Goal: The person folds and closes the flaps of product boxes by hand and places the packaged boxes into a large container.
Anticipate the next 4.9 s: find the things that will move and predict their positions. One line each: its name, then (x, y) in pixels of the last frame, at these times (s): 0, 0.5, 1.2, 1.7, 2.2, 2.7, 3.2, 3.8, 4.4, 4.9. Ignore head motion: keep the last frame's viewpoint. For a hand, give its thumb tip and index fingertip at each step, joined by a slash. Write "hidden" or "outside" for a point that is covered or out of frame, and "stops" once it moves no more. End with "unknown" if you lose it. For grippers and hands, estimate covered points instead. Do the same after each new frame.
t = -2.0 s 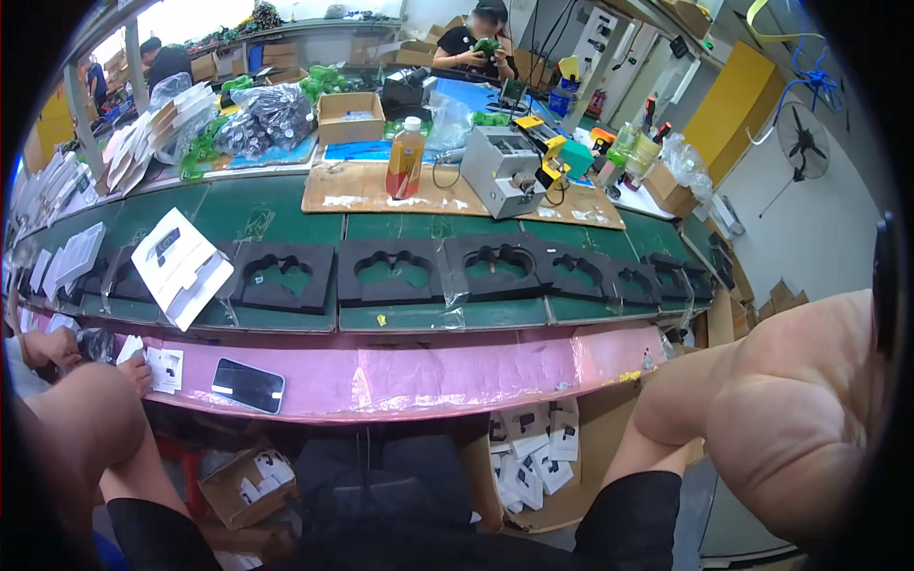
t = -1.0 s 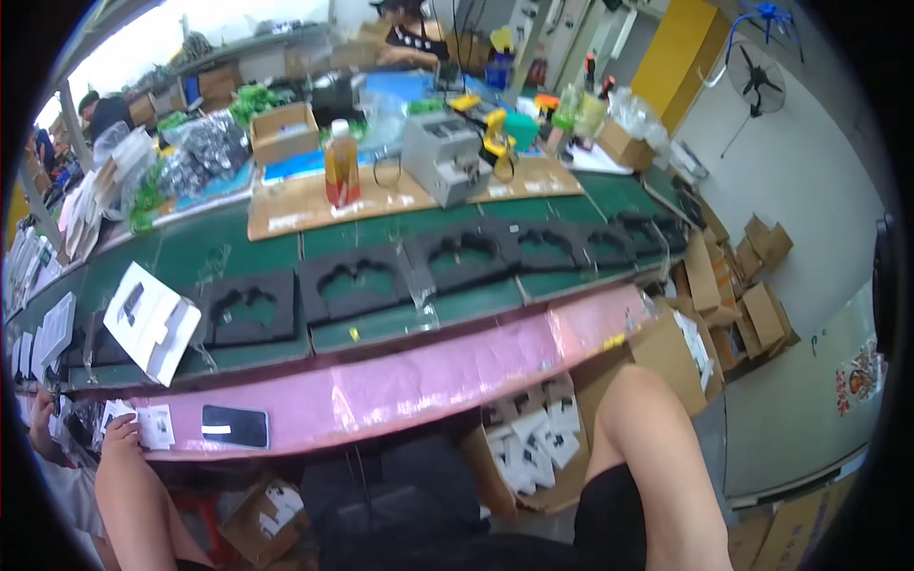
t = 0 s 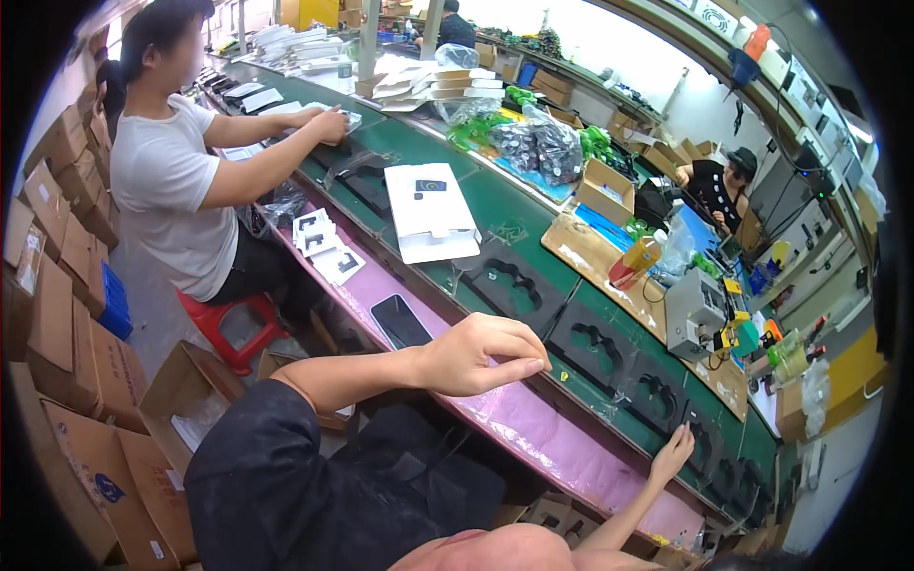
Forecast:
white product box: (431, 211) (431, 211) (431, 211) (431, 211) (431, 211) (431, 211) (431, 211) (431, 211) (431, 211) (460, 237)
left hand: (532, 367)/(543, 366) (535, 363)/(540, 362) (487, 426)/(484, 422) (489, 426)/(478, 423) (489, 425)/(477, 422) (489, 424)/(478, 422) (493, 425)/(482, 423) (489, 425)/(480, 424) (515, 333)/(528, 329) (454, 235)/(493, 227)
right hand: (680, 428)/(688, 424) (686, 436)/(703, 430) (547, 420)/(550, 407) (523, 417)/(526, 408) (517, 418)/(519, 409) (515, 417)/(518, 409) (520, 418)/(523, 410) (515, 417)/(519, 410) (522, 420)/(525, 413) (526, 414)/(529, 407)

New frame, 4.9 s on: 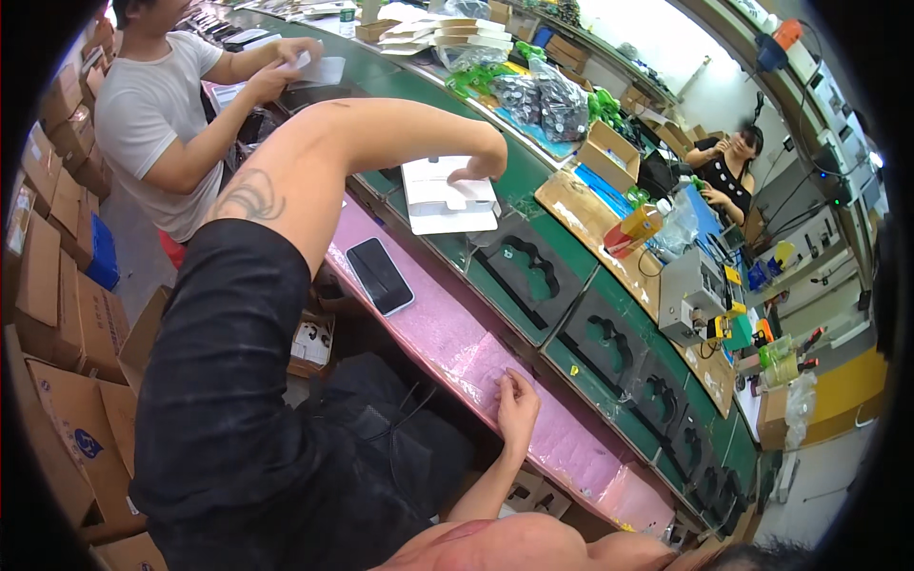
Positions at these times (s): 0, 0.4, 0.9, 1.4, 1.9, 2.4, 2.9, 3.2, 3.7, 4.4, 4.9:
white product box: (446, 183) (438, 180) (420, 184) (425, 188) (432, 191) (437, 192) (440, 196) (443, 199) (447, 202) (452, 207) (441, 208)
left hand: (440, 181)/(483, 176) (433, 183)/(455, 161) (421, 191)/(457, 175) (426, 193)/(457, 171) (432, 197)/(463, 175) (436, 197)/(468, 179) (441, 202)/(468, 180) (445, 205)/(471, 182) (450, 207)/(476, 183) (451, 212)/(483, 190) (445, 220)/(477, 188)

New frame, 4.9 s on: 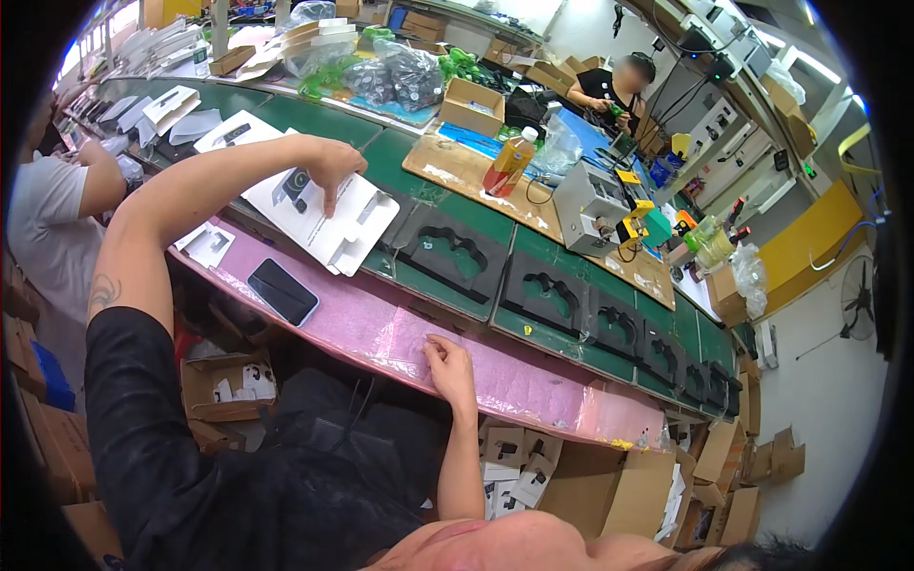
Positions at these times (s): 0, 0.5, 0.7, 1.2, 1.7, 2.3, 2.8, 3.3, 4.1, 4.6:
white product box: (317, 208) (370, 213) (410, 255) (436, 308) stops
left hand: (324, 218)/(346, 179) (363, 222)/(373, 173) (389, 274)/(393, 226) (402, 296)/(405, 260) (395, 268)/(420, 257) (396, 269)/(417, 256) (391, 270)/(415, 256) (394, 284)/(410, 279) (405, 280)/(415, 267) (406, 281)/(416, 270)
right hand: (427, 346)/(430, 337) (425, 345)/(426, 337) (482, 312)/(474, 285) (506, 316)/(479, 293) (490, 311)/(477, 299) (488, 310)/(477, 298) (486, 303)/(489, 282) (486, 308)/(478, 309) (467, 300)/(471, 287) (467, 302)/(471, 287)

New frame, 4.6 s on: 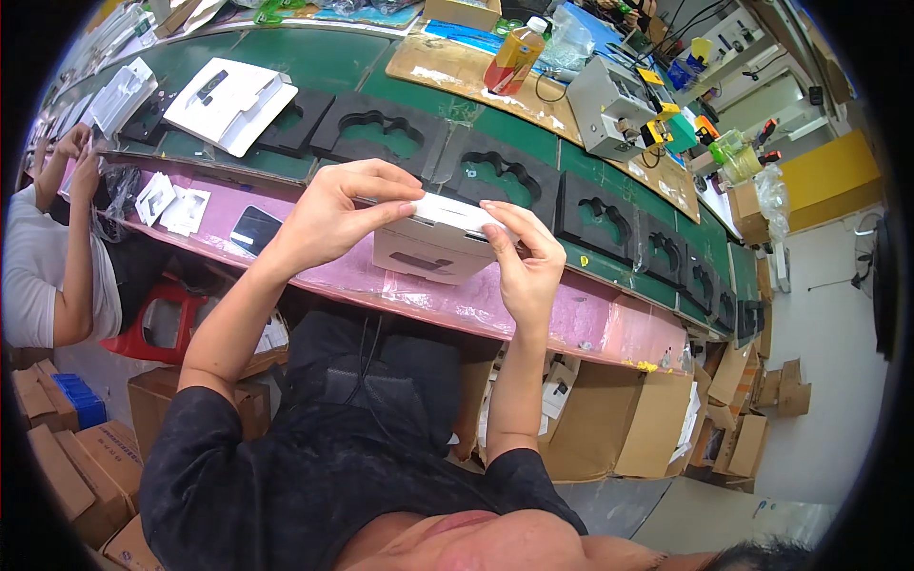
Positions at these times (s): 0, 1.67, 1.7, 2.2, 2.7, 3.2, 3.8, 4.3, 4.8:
right hand: (485, 227)/(487, 208) (488, 251)/(489, 219) (490, 250)/(489, 218) (490, 250)/(488, 224) (491, 245)/(486, 224) (474, 263)/(482, 234) (471, 257)/(481, 236) (457, 258)/(472, 236) (459, 255)/(474, 238)

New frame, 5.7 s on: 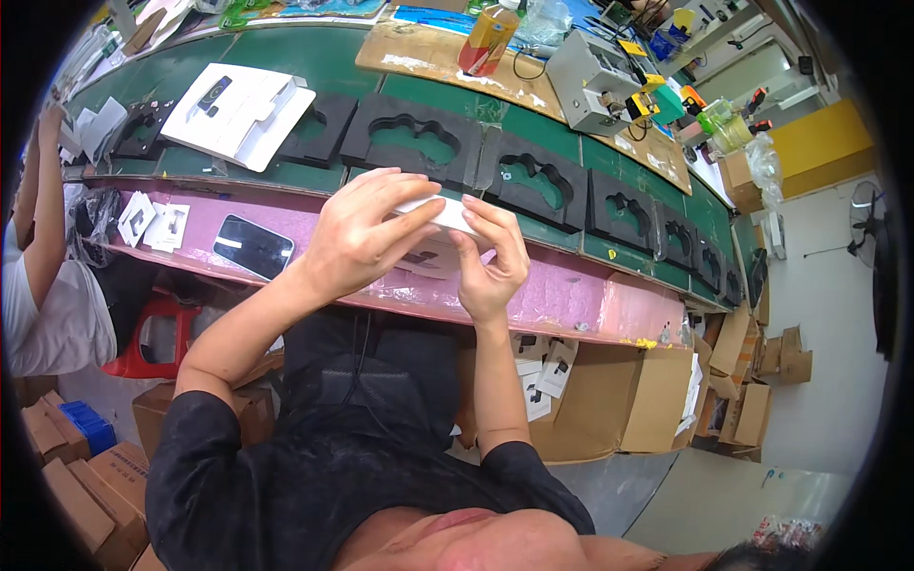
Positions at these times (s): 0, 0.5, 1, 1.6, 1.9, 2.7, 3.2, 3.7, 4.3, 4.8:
white product box: (433, 236) (433, 233) (435, 234) (432, 238) (420, 233) (427, 235) (426, 238) (435, 243) (643, 314) (554, 411)
right hand: (448, 232)/(463, 216) (444, 225)/(462, 209) (444, 228)/(462, 212) (444, 235)/(460, 221) (445, 234)/(459, 220) (459, 236)/(471, 222) (456, 240)/(466, 226) (461, 245)/(478, 212) (697, 379)/(704, 366) (569, 426)/(567, 428)

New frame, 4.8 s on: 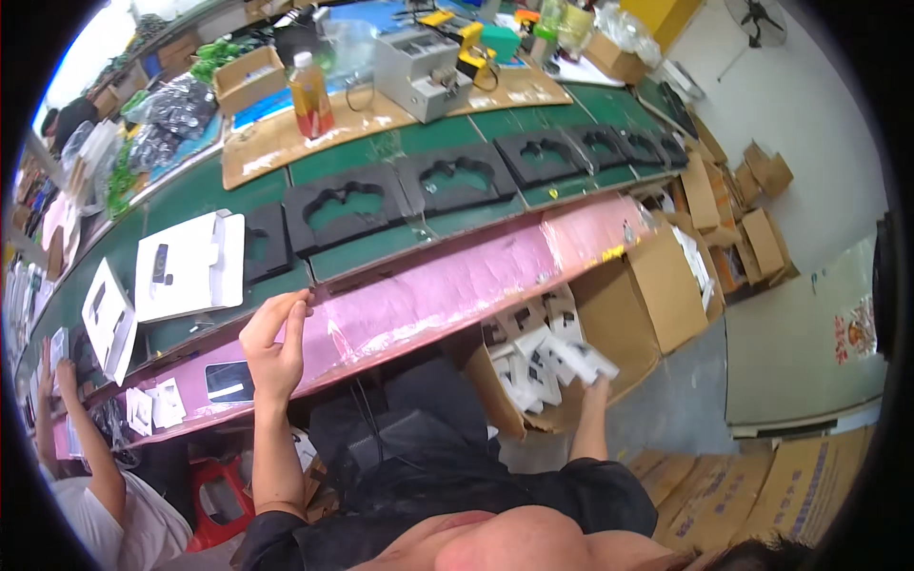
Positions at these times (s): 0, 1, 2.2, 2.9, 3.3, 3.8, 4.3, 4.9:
white product box: (190, 266) (205, 262) (339, 270) (336, 293) (333, 293) (329, 299) (332, 292) (339, 294)
left hand: (299, 304)/(304, 296) (201, 252)/(222, 210) (332, 291)/(299, 254) (303, 280)/(320, 266) (312, 302)/(325, 284) (322, 293)/(319, 264) (313, 276)/(314, 258) (315, 280)/(315, 259)
right hand: (599, 363)/(599, 366) (598, 321)/(593, 315) (430, 226)/(397, 209) (400, 243)/(385, 227) (401, 246)/(391, 254) (404, 244)/(387, 248) (390, 234)/(378, 229) (386, 249)/(377, 234)

